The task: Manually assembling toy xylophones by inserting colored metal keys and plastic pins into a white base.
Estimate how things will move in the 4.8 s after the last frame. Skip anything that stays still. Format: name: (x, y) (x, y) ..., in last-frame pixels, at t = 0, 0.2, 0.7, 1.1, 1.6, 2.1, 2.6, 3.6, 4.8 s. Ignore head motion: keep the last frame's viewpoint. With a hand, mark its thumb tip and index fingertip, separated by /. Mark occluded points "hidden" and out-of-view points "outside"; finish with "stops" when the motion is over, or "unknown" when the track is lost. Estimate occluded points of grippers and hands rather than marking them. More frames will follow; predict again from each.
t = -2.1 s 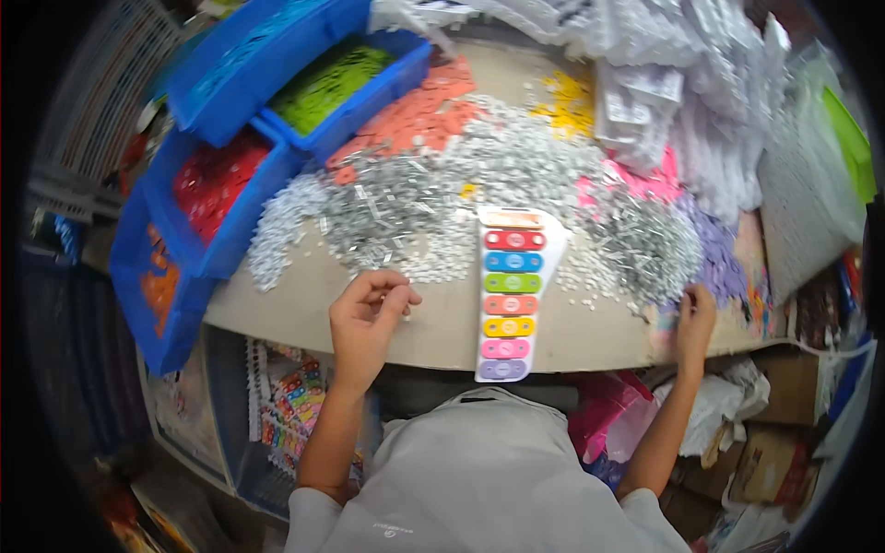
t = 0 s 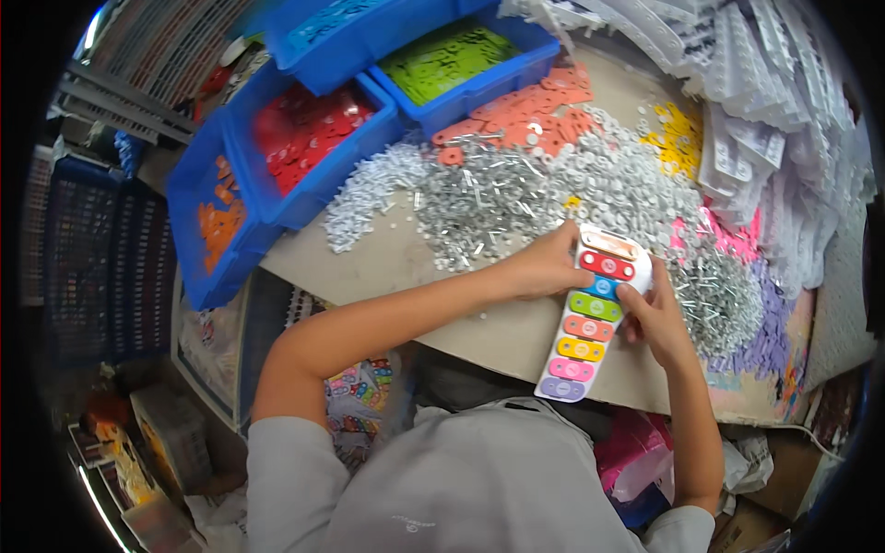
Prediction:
left hand: (594, 281)/(583, 249) (592, 281)/(579, 247) (396, 205)/(392, 202) (388, 210)/(383, 208) (519, 290)/(513, 280) (561, 302)/(567, 297) (568, 303)/(569, 300) (584, 306)/(583, 291) (345, 227)/(344, 223)
right hand: (620, 284)/(635, 257) (619, 284)/(635, 256) (716, 358)/(717, 360) (707, 364)/(709, 367) (716, 373)/(717, 371) (632, 332)/(630, 329) (619, 314)/(612, 312) (611, 307)/(609, 300) (725, 348)/(729, 345)

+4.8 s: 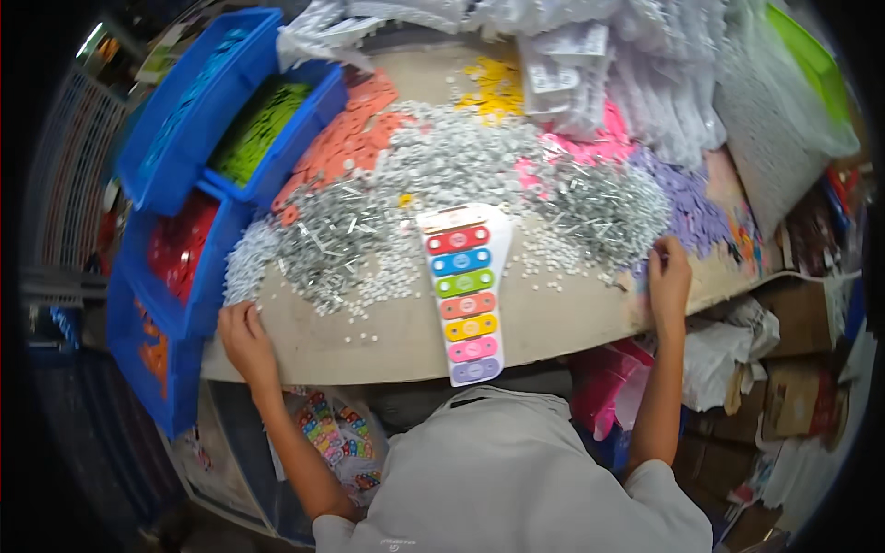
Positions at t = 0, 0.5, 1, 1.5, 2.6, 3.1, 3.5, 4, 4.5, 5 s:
left hand: (250, 308)/(248, 305) (256, 317)/(255, 307) (267, 310)/(263, 306) (255, 314)/(259, 310) (480, 303)/(460, 281) (470, 304)/(453, 275) (380, 326)/(381, 327) (280, 304)/(275, 304) (417, 336)/(416, 328) (461, 329)/(460, 318)
right hand: (656, 251)/(660, 247) (670, 254)/(665, 247) (528, 291)/(529, 285) (509, 302)/(512, 296) (491, 299)/(510, 318) (491, 299)/(506, 319) (659, 270)/(660, 274) (655, 267)/(657, 274) (529, 320)/(525, 317) (507, 319)/(516, 315)

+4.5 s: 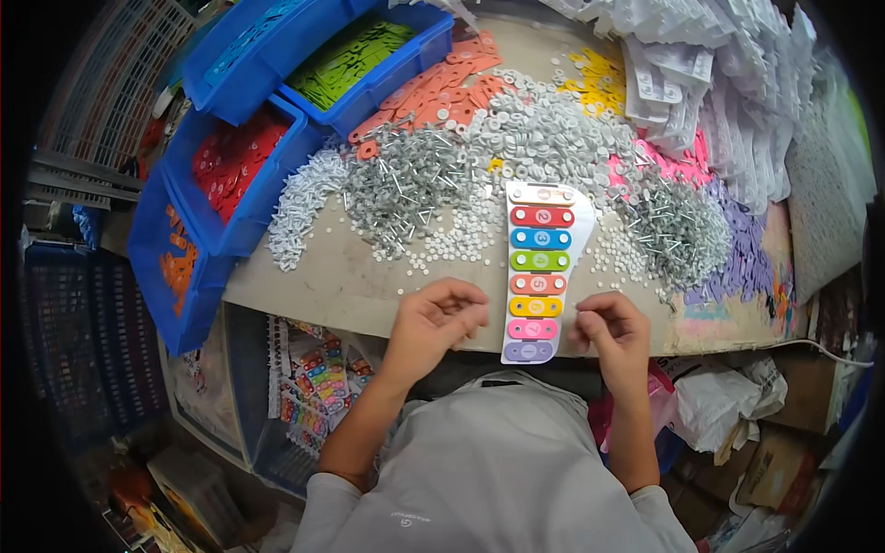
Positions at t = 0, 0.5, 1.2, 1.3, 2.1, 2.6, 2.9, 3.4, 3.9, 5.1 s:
left hand: (473, 304)/(473, 295) (516, 307)/(515, 295) (531, 307)/(532, 294) (533, 305)/(534, 294) (309, 235)/(304, 230) (339, 244)/(337, 239) (477, 317)/(482, 309) (515, 332)/(519, 328) (524, 332)/(509, 297) (455, 295)/(460, 291)
right hand: (584, 313)/(581, 309) (561, 308)/(570, 306) (555, 304)/(566, 300) (557, 303)/(567, 300) (700, 307)/(706, 302) (708, 298)/(712, 300) (664, 305)/(665, 304) (561, 333)/(563, 335) (554, 332)/(559, 330) (717, 306)/(723, 297)

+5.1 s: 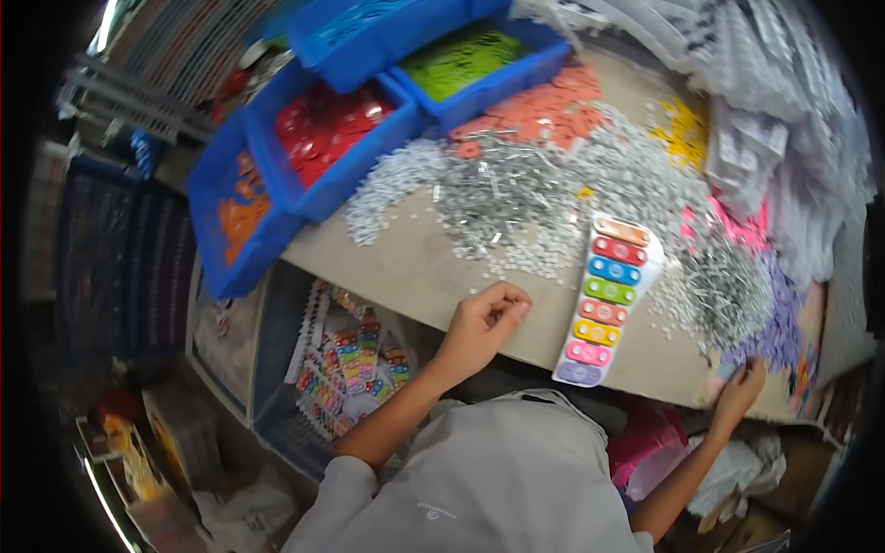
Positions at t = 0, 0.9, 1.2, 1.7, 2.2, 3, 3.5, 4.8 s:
toy xylophone with colored keys: (606, 300) (606, 300) (606, 300) (606, 300) (598, 296) (394, 331) (371, 418) (364, 435)
left hand: (516, 304)/(520, 302) (466, 285)/(465, 273) (534, 357)/(539, 340) (555, 372)/(559, 368) (576, 370)/(566, 343) (460, 367)/(437, 313) (380, 397)/(384, 395) (370, 435)/(353, 430)
right hand: (744, 365)/(750, 358) (736, 357)/(739, 356) (631, 371)/(633, 366) (592, 379)/(598, 377) (594, 371)/(603, 360) (500, 399)/(487, 391) (539, 336)/(538, 330) (548, 320)/(553, 317)

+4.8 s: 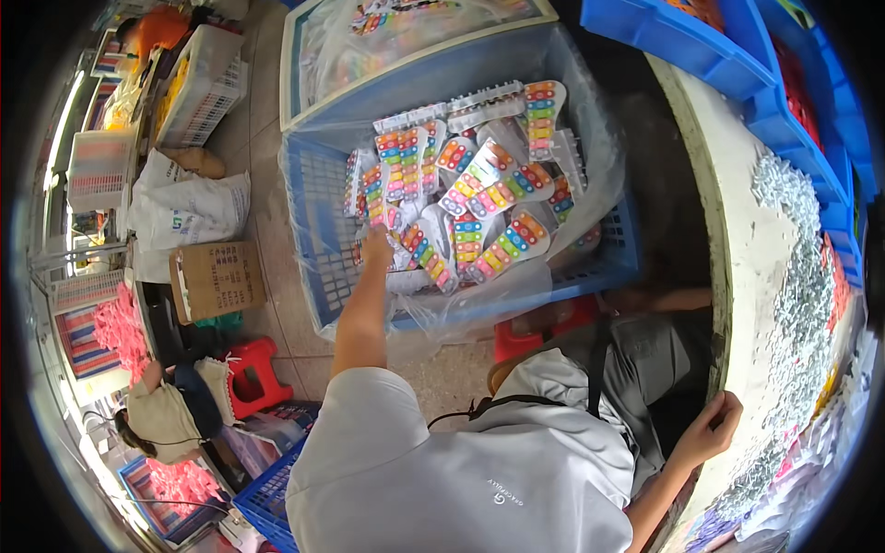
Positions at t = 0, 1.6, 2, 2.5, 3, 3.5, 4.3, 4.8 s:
toy xylophone with colored keys: (393, 249) (377, 247) (383, 253) (373, 262) (382, 247) (368, 246) hidden hidden
left hand: (389, 249)/(379, 229) (391, 265)/(393, 246) (374, 269)/(358, 258) (362, 273)/(358, 281) (397, 277)/(380, 262) (401, 272)/(389, 256) (747, 364)/(749, 367) (739, 355)/(743, 353)
right hand: (722, 391)/(723, 392) (722, 388)/(724, 388) (721, 389)/(722, 390) (721, 387)/(723, 386) (718, 387)/(719, 386) (713, 385)/(714, 385) (738, 433)/(740, 433) unknown

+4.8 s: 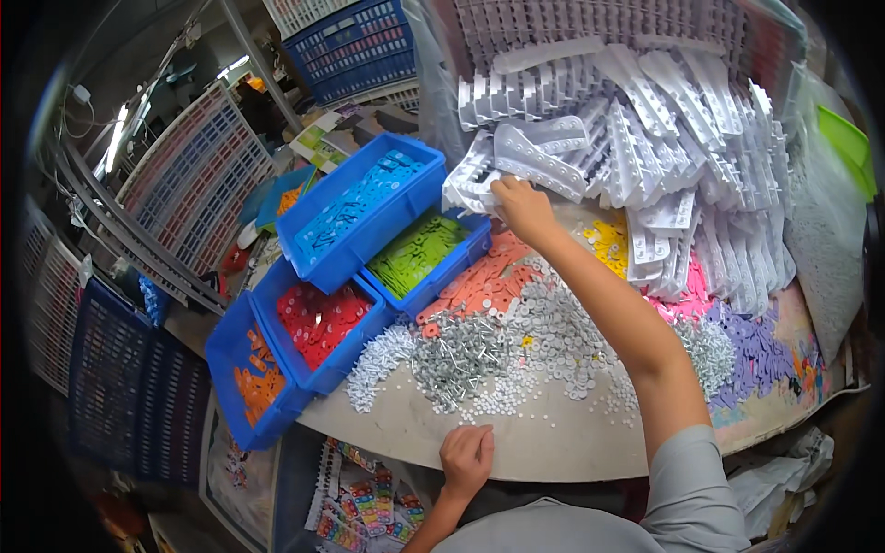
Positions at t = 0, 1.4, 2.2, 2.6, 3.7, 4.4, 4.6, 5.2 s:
white plastic xylophone base: (478, 192) (566, 409) stops
left hand: (490, 433)/(489, 429) (549, 432)/(546, 404) (519, 366)/(529, 362) (513, 350)/(517, 345) (561, 370)/(554, 361) (542, 357)/(539, 350) (518, 353)/(517, 348) (518, 356)/(519, 348)
right hand: (502, 206)/(498, 188) (616, 426)/(615, 414) (639, 380)/(641, 373) (593, 365)/(594, 359) (630, 359)/(630, 348) (652, 386)/(653, 381) (647, 386)/(647, 377) (574, 391)/(578, 386)

